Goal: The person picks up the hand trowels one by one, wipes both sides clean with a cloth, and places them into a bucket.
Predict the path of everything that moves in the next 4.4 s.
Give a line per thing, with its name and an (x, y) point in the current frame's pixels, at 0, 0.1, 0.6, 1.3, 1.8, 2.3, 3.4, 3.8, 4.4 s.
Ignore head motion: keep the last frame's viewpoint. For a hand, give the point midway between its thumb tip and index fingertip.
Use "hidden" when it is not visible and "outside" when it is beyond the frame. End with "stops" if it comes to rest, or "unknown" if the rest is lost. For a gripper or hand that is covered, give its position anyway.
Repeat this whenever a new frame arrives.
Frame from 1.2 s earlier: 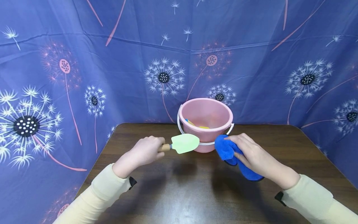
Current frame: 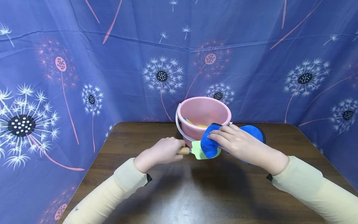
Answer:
blue cloth with black trim: (232, 141) (231, 141) (226, 142) (226, 143) (230, 143) (234, 145) (242, 146) (246, 142) (238, 137)
left hand: (184, 155) (186, 156) (192, 156) (191, 154) (188, 156) (183, 157) (177, 157) (176, 156) (179, 157)
right hand: (216, 143) (215, 142) (212, 148) (215, 151) (217, 151) (220, 152) (230, 152) (231, 147) (224, 142)

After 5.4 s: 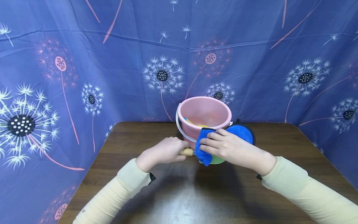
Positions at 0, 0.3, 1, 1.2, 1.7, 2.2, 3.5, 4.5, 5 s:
light green hand trowel with wooden handle: (199, 153) (199, 153) (195, 151) (193, 151) (190, 151) (187, 149) (197, 152) stops
blue cloth with black trim: (224, 142) (227, 143) (235, 142) (237, 142) (242, 143) (247, 149) (229, 138) (224, 144) (228, 145)
left hand: (187, 156) (186, 156) (178, 154) (176, 154) (172, 154) (169, 152) (183, 155) (186, 155) (183, 156)
right hand: (211, 150) (211, 149) (221, 149) (222, 149) (228, 150) (232, 155) (214, 145) (211, 154) (216, 155)

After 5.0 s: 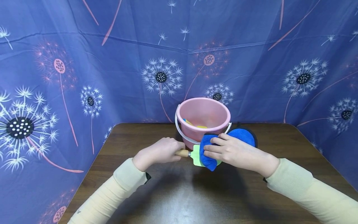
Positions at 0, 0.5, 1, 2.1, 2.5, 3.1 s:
light green hand trowel with wooden handle: (196, 154) (194, 154) (192, 153) (186, 147) (184, 143) (188, 142)
blue cloth with black trim: (227, 146) (233, 146) (239, 145) (242, 158) (236, 167) (225, 166)
left hand: (182, 157) (178, 156) (175, 156) (168, 151) (166, 148) (170, 145)
right hand: (215, 156) (218, 153) (225, 152) (231, 158) (229, 156) (229, 150)

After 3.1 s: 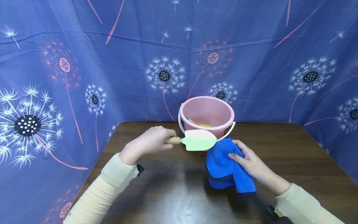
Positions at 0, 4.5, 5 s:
light green hand trowel with wooden handle: (191, 141) (191, 150) (188, 151)
left hand: (173, 144) (172, 155) (169, 155)

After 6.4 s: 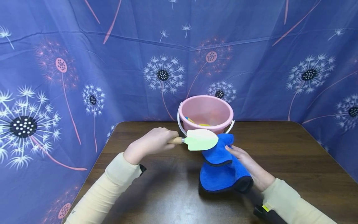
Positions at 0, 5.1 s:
light green hand trowel with wooden handle: (193, 141) (201, 144)
blue cloth with black trim: (223, 166) (214, 171)
left hand: (175, 144) (185, 148)
right hand: (232, 146) (219, 148)

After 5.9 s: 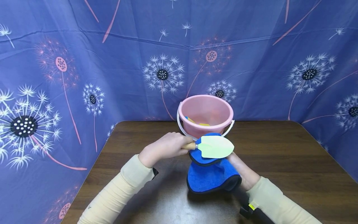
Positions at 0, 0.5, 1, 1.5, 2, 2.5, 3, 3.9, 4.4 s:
light green hand trowel with wooden handle: (208, 147) (204, 147) (198, 146) (194, 147) (191, 146) (186, 148) (185, 144) (192, 119) (200, 111)
blue cloth with black trim: (210, 167) (214, 167) (219, 166) (224, 166) (229, 166) (237, 163) (247, 160) (249, 157) (245, 159)
left hand: (192, 151) (191, 150) (182, 151) (176, 151) (174, 151) (169, 152) (168, 149) (181, 125) (192, 115)

